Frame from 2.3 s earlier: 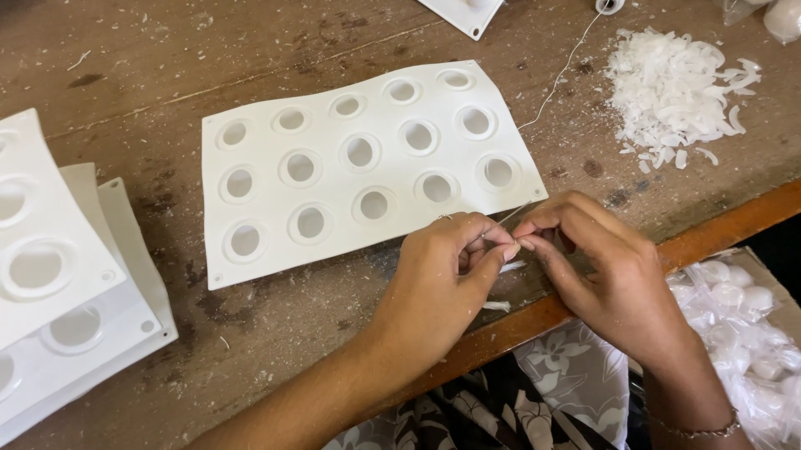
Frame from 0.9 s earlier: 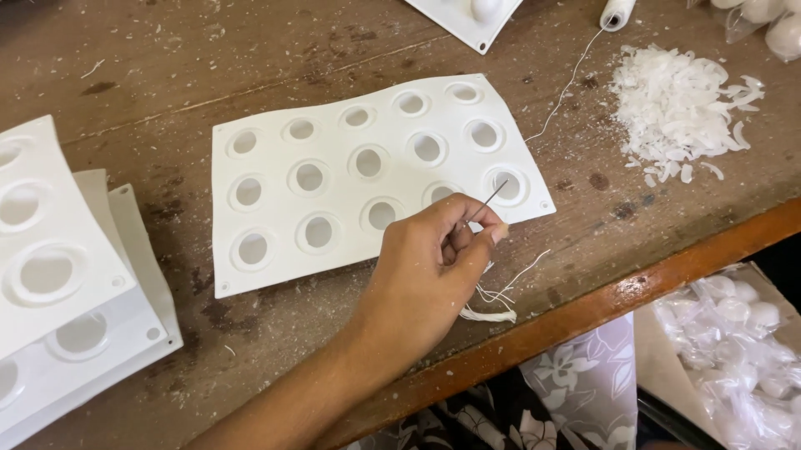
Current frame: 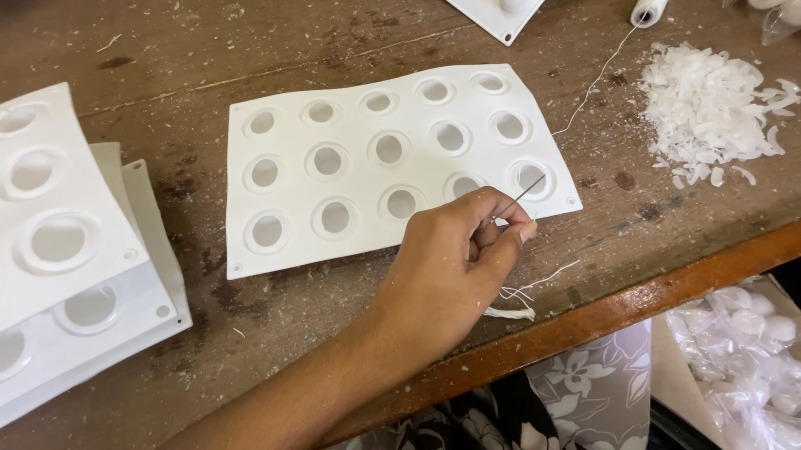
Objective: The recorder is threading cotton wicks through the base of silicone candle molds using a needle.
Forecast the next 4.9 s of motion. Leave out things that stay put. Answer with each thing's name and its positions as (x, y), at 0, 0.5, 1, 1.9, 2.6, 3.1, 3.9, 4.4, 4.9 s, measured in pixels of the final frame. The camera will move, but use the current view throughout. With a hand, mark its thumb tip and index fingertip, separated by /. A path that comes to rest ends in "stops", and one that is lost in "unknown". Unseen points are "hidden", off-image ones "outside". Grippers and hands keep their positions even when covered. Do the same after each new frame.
long metal needle: (521, 195) (522, 192) (529, 191) (509, 188) (524, 213) (519, 215) (532, 203) (549, 242) (574, 232)
short cotton wick: hidden hidden hidden (524, 274) (528, 260) (519, 261) (552, 259) (562, 238) (577, 260)
left hand: (518, 240)/(522, 235) (521, 235)/(521, 231) (523, 241)/(529, 239) (524, 239)/(523, 241) (517, 234)/(506, 243) (515, 241)/(510, 251) (520, 218)/(531, 264) (537, 256)/(555, 288) (548, 280)/(585, 266)

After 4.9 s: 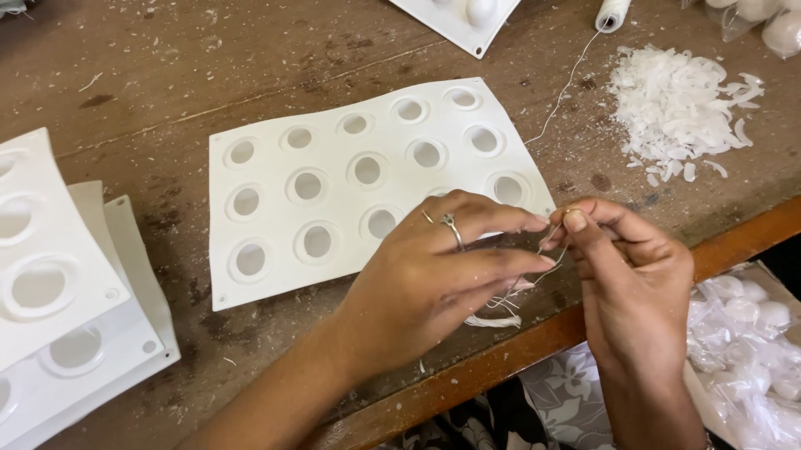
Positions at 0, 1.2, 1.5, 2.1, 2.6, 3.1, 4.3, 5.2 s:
long metal needle: (551, 234) (522, 254) (524, 255) (535, 260) (543, 265) (546, 269) (499, 269) (490, 266)
short cotton wick: (556, 261) (531, 253) (531, 255) (544, 283) (546, 288) (544, 287) (534, 331) (533, 330)
left hand: (519, 285)/(551, 269) (497, 283)/(521, 260) (496, 290)/(518, 265) (500, 300)/(529, 262) (514, 295)/(530, 288) (512, 302)/(530, 288) (442, 189)/(438, 199) (436, 179)/(432, 204)
right hand: (578, 221)/(567, 207) (537, 263)/(552, 237) (539, 265)/(553, 241) (551, 273)/(559, 245) (547, 277)/(574, 265) (605, 262)/(604, 252) (536, 329)/(520, 306) (533, 323)/(518, 301)

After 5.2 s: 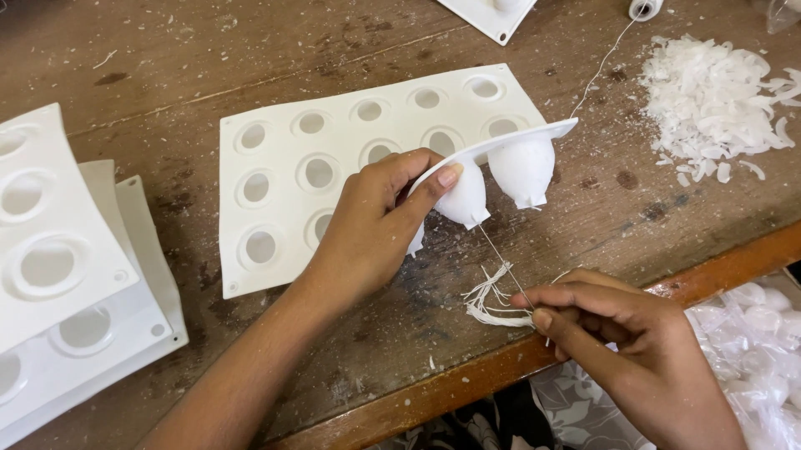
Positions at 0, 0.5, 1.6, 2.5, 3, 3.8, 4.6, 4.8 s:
long metal needle: (504, 265) (501, 263) (497, 229) (451, 171) (403, 146) hidden hidden hidden
short cotton wick: (546, 333) (542, 329) (487, 247) (472, 231) (465, 234) (452, 241) hidden hidden
left hand: (454, 172)/(447, 198) (455, 177)/(447, 203) (473, 197)/(454, 156) (445, 173)/(437, 181) (405, 137)/(403, 158) (432, 162)/(450, 148) (443, 243)/(464, 192) (443, 238)/(453, 185)
right hand: (547, 326)/(532, 303) (544, 327)/(529, 305) (516, 251)/(500, 227) (481, 248)/(499, 215) (481, 222)/(495, 197) (577, 251)/(572, 236) (476, 204)/(470, 199) (485, 211)/(471, 208)

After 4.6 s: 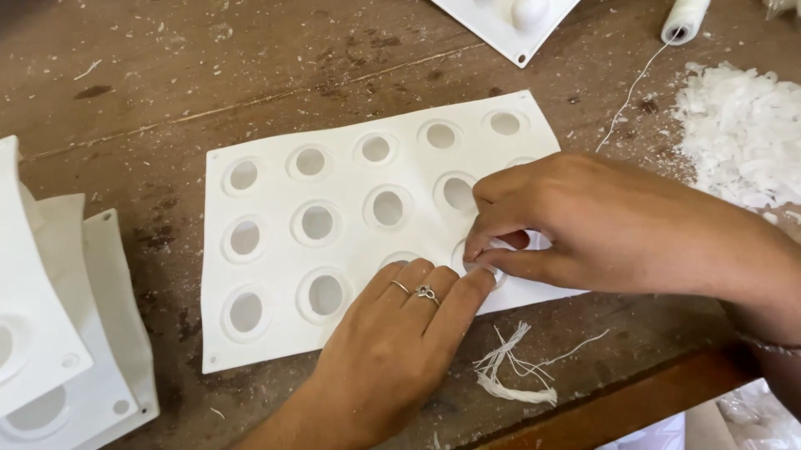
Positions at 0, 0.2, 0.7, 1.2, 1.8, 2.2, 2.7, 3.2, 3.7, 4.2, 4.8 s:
white silicone candle mold: (389, 220) (392, 217) (391, 209) (386, 209) (392, 211) (397, 206) (393, 210) (393, 221) (396, 222) (394, 231) (380, 264)
short cotton wick: hidden hidden hidden hidden hidden hidden hidden hidden hidden (495, 280) (496, 311)
left hand: (452, 321)/(481, 267) (451, 313)/(468, 257) (457, 302)/(471, 237) (450, 306)/(437, 226) (447, 326)/(467, 293) (454, 314)/(471, 285) (460, 307)/(459, 280) (458, 318)/(461, 276) (460, 320)/(464, 279) (461, 323)/(461, 280) (446, 363)/(490, 323)
right hand: (492, 265)/(485, 256) (502, 271)/(485, 264) (523, 248)/(516, 248) (487, 268)/(470, 247) (508, 267)/(487, 250) (534, 240)/(517, 240) (519, 242)/(504, 231) (509, 265)/(485, 248) (511, 264)/(493, 252) (506, 248)/(492, 239) (576, 243)/(580, 244)

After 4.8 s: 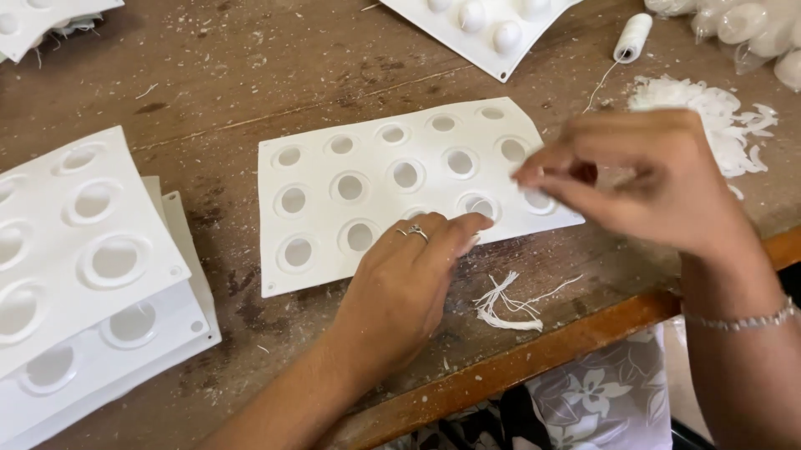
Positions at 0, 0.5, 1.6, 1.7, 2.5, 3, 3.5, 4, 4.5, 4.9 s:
long metal needle: hidden hidden (514, 265) (511, 270) (485, 284) (520, 236) (517, 271) (519, 280) (518, 286) (519, 290)
short cotton wick: (554, 291) (540, 291) (534, 257) (525, 263) (528, 252) (543, 236) (526, 273) (527, 280) (525, 286) (540, 289)
left hand: (453, 262)/(481, 223) (500, 296)/(535, 274) (514, 280)/(531, 279) (514, 284)/(531, 278) (485, 248)/(522, 226) (476, 245)/(510, 250) (510, 296)/(522, 285) (509, 302)/(516, 297) (506, 305)/(516, 297) (512, 306)/(521, 315)
right hand: (539, 182)/(543, 187) (567, 292)/(562, 273) (540, 264)/(541, 246) (534, 267)/(535, 246) (543, 257)/(543, 240) (549, 248)/(551, 231) (538, 283)/(539, 257) (539, 285)/(541, 261) (535, 294)/(535, 266) (537, 298)/(536, 277)

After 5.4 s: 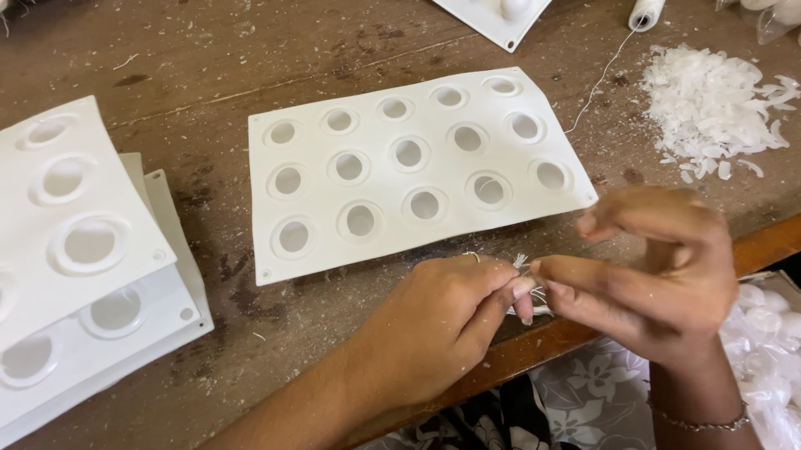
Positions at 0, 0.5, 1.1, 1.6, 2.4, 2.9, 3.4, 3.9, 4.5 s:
long metal needle: (523, 275) (524, 273) (521, 248) (520, 232) (474, 263) (475, 263) (470, 251) (465, 238) hidden
short cotton wick: (532, 275) (520, 257) (525, 291) (576, 321) (517, 315) (516, 307) (496, 283) (476, 256) (461, 244)
left hand: (513, 294)/(518, 311) (518, 289)/(519, 311) (514, 315)/(520, 321) (436, 247)/(424, 200) (433, 192)/(423, 214) (429, 192)/(419, 216) (435, 196)/(427, 202) (443, 207)/(417, 177) (415, 189)/(412, 193)
right hand: (549, 300)/(570, 283) (568, 300)/(591, 289) (567, 300)/(549, 284) (568, 298)/(548, 278) (531, 328)/(509, 297) (533, 328)/(509, 294) (510, 303)/(486, 266) (490, 270)/(472, 241) (480, 255)/(466, 229)

